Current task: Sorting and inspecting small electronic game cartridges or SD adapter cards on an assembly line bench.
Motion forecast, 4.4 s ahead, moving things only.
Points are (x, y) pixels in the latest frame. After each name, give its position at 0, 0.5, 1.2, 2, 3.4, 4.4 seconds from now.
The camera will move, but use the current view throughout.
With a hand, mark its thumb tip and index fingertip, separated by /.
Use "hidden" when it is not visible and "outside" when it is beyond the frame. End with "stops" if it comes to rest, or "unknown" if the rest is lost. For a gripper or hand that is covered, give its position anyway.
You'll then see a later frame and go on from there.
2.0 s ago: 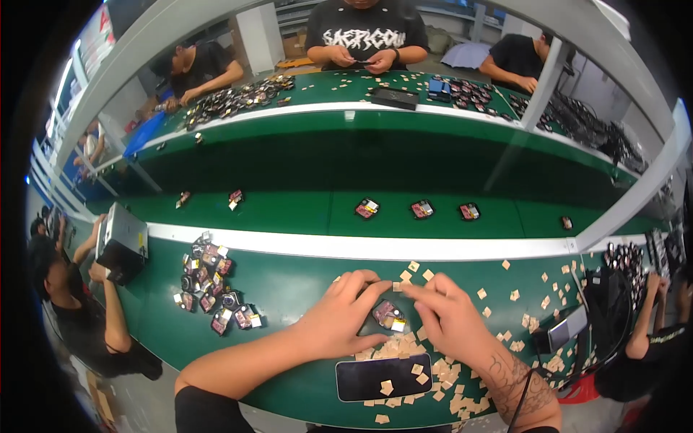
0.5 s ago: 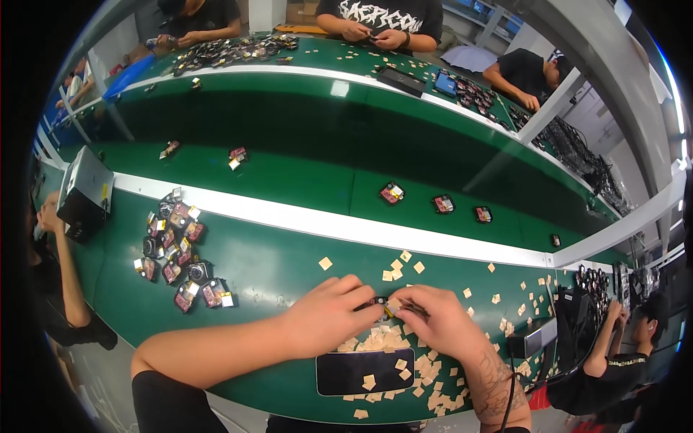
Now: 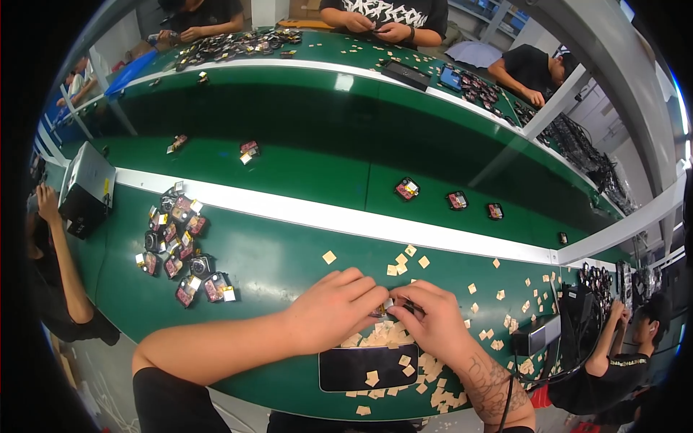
small black camera module with red circuit board: (384, 307) (384, 307) (346, 179) (464, 207) stops
small black camera module with red circuit board: (249, 152) (249, 152) (249, 152) (429, 310) (387, 308) (376, 307)
metal tweezers: (407, 306) (406, 301) (424, 272) hidden (408, 303) (401, 307)
left hand: (372, 321)/(380, 301) (369, 318)/(379, 296) (332, 184)/(331, 161) (367, 320)/(387, 285) (363, 321)/(371, 307) (365, 325)/(371, 299)
right hand: (392, 309)/(392, 296) (391, 298)/(393, 286) (414, 280)/(417, 263) (396, 302)/(386, 293) (394, 310)/(393, 295) (384, 310)/(383, 298)

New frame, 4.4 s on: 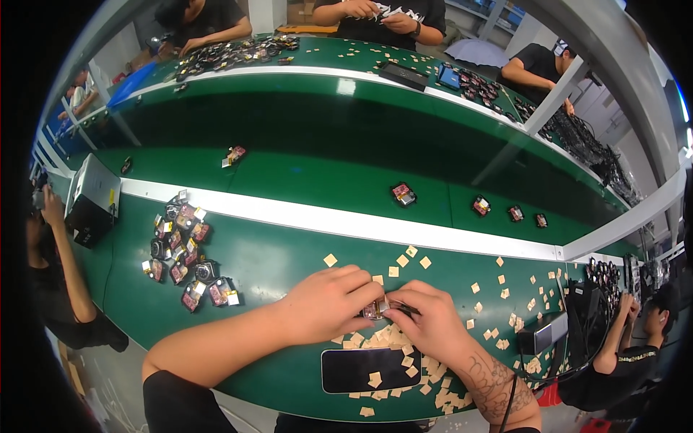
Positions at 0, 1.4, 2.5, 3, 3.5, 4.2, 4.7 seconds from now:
small black camera module with red circuit board: (376, 309) (402, 251) (363, 182) stops
small black camera module with red circuit board: (234, 156) (234, 156) (401, 287) (377, 306) (361, 308) (366, 308) (373, 309)
metal tweezers: (405, 309) (431, 282) hidden (389, 309) (400, 309) (412, 307) (395, 308)
left hand: (369, 327)/(374, 301) (377, 246)/(387, 227) (356, 277)/(372, 257) (365, 318)/(387, 281) (367, 320)/(382, 282) (362, 325)/(371, 314) (365, 327)/(370, 311)
right hand: (388, 312)/(386, 300) (412, 283)/(417, 267) (423, 278)/(414, 267) (395, 318)/(393, 308) (397, 313)/(391, 295) (400, 313)/(393, 298) (393, 314)/(385, 298)

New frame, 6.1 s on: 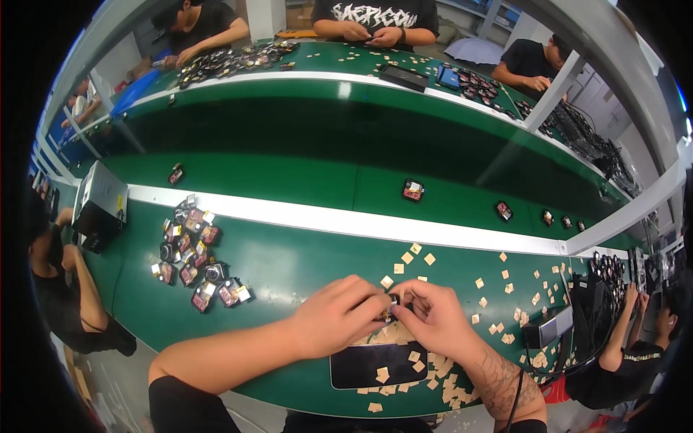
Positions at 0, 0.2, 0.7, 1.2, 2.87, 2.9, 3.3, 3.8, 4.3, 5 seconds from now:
small black camera module with red circuit board: (388, 310) (391, 312) (397, 314) (304, 167) (429, 184) stops
small black camera module with red circuit board: (177, 173) (177, 173) (177, 173) (177, 173) (392, 305) (393, 304) (395, 296) (382, 293) (381, 303) (399, 269)
metal tweezers: (407, 302) (414, 301) (420, 290) (426, 279) (416, 294) (416, 293) (430, 303) (418, 309) (412, 313) hidden
left hand: (379, 327)/(386, 304) (380, 328)/(384, 306) (387, 307)/(385, 293) (294, 166)/(283, 156) (381, 322)/(398, 294) (381, 323)/(398, 295) (370, 325)/(388, 313) (376, 323)/(388, 311) (374, 324)/(383, 307) (337, 254)/(342, 247)
right hand: (392, 309)/(391, 296) (390, 313)/(389, 303) (392, 310)/(392, 297) (417, 281)/(415, 273) (404, 297)/(403, 285) (405, 298)/(403, 285) (414, 314)/(408, 299) (403, 317)/(402, 302) (398, 315)/(395, 304) (383, 288)/(387, 279)

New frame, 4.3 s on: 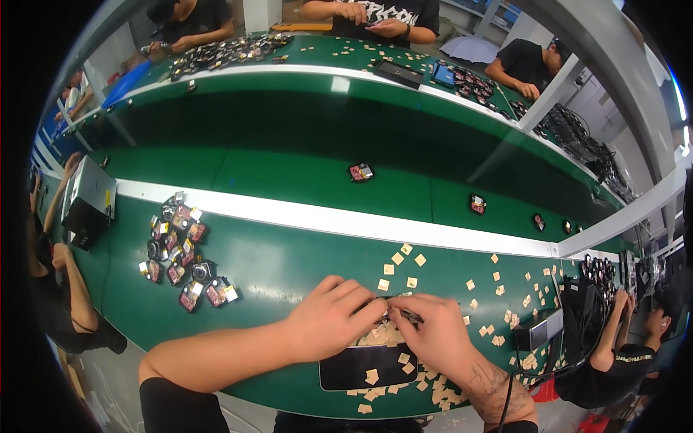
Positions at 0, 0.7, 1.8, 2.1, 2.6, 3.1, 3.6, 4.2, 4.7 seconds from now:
small black camera module with red circuit board: (384, 312) (388, 267) (370, 180) stops
small black camera module with red circuit board: (221, 291) hidden (233, 254) (363, 297) (388, 289) (393, 298) (387, 302) (390, 297) (393, 300)
metal tweezers: (409, 315) hidden (427, 296) (417, 297) (401, 299) (407, 303) (412, 306) (415, 300) (406, 299)
left hand: (370, 325)/(380, 309) (334, 252)/(340, 245) (234, 267)/(242, 232) (337, 300)/(372, 272) (383, 308)/(399, 268) (386, 316)/(403, 280) (380, 315)/(390, 291) (377, 316)/(387, 302) (381, 315)/(385, 296)
right hand: (395, 317)/(392, 305) (380, 288)/(385, 279) (414, 292)/(411, 289) (403, 307)/(392, 299) (412, 308)/(407, 297) (413, 313)/(409, 303) (407, 308)/(399, 294) (406, 304)/(400, 289) (399, 305)/(396, 289)

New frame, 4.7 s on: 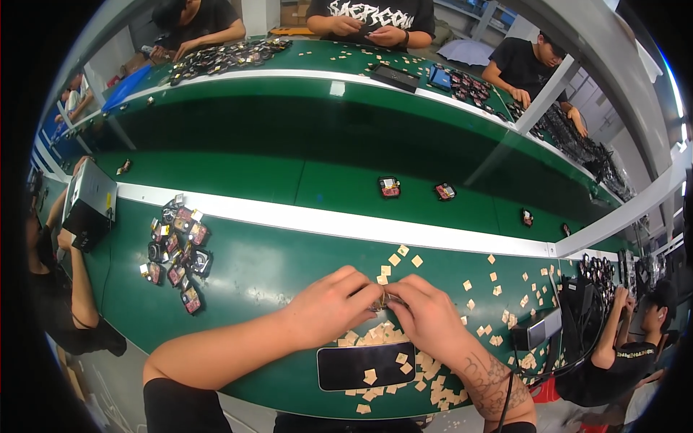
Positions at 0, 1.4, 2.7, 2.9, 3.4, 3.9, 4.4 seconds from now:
small black camera module with red circuit board: (380, 300) (385, 306) (321, 176) stops
small black camera module with red circuit board: (198, 234) (198, 234) (203, 232) (250, 235) (366, 304) (371, 310) (370, 310)
metal tweezers: (396, 300) (413, 294) (421, 286) (419, 287) (417, 305) (409, 306) (401, 307)
left hand: (372, 316)/(376, 297) (371, 318)/(377, 295) (208, 242)/(200, 221) (243, 244)/(248, 227) (351, 321)/(370, 281) (368, 328)/(383, 287) (369, 326)/(382, 296)
right hand: (390, 305)/(387, 290) (393, 300)/(394, 286) (407, 282)/(402, 276) (406, 281)/(401, 274) (404, 299)/(398, 295) (405, 322)/(396, 304) (398, 307)/(395, 301)

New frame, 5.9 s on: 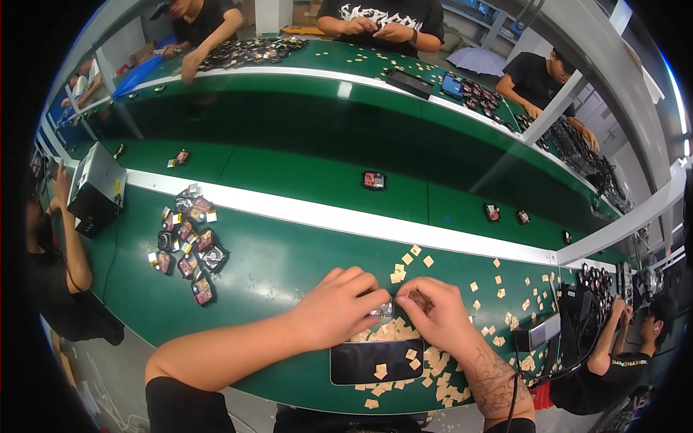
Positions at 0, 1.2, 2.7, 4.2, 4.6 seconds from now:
small black camera module with red circuit board: (382, 311) (386, 311) (409, 301) (350, 170) (350, 170)
small black camera module with red circuit board: (180, 158) (180, 158) (180, 158) (399, 302) (393, 300)
metal tweezers: (418, 302) (408, 310) (414, 298) (399, 305) (416, 287)
left hand: (375, 322)/(380, 305) (373, 323)/(378, 307) (390, 299)/(393, 282) (374, 324)/(389, 272) (379, 318)/(392, 277)
right hand: (402, 299)/(403, 296) (392, 311)/(389, 299) (393, 300)/(398, 282) (409, 311)/(408, 307) (412, 294)/(414, 286)

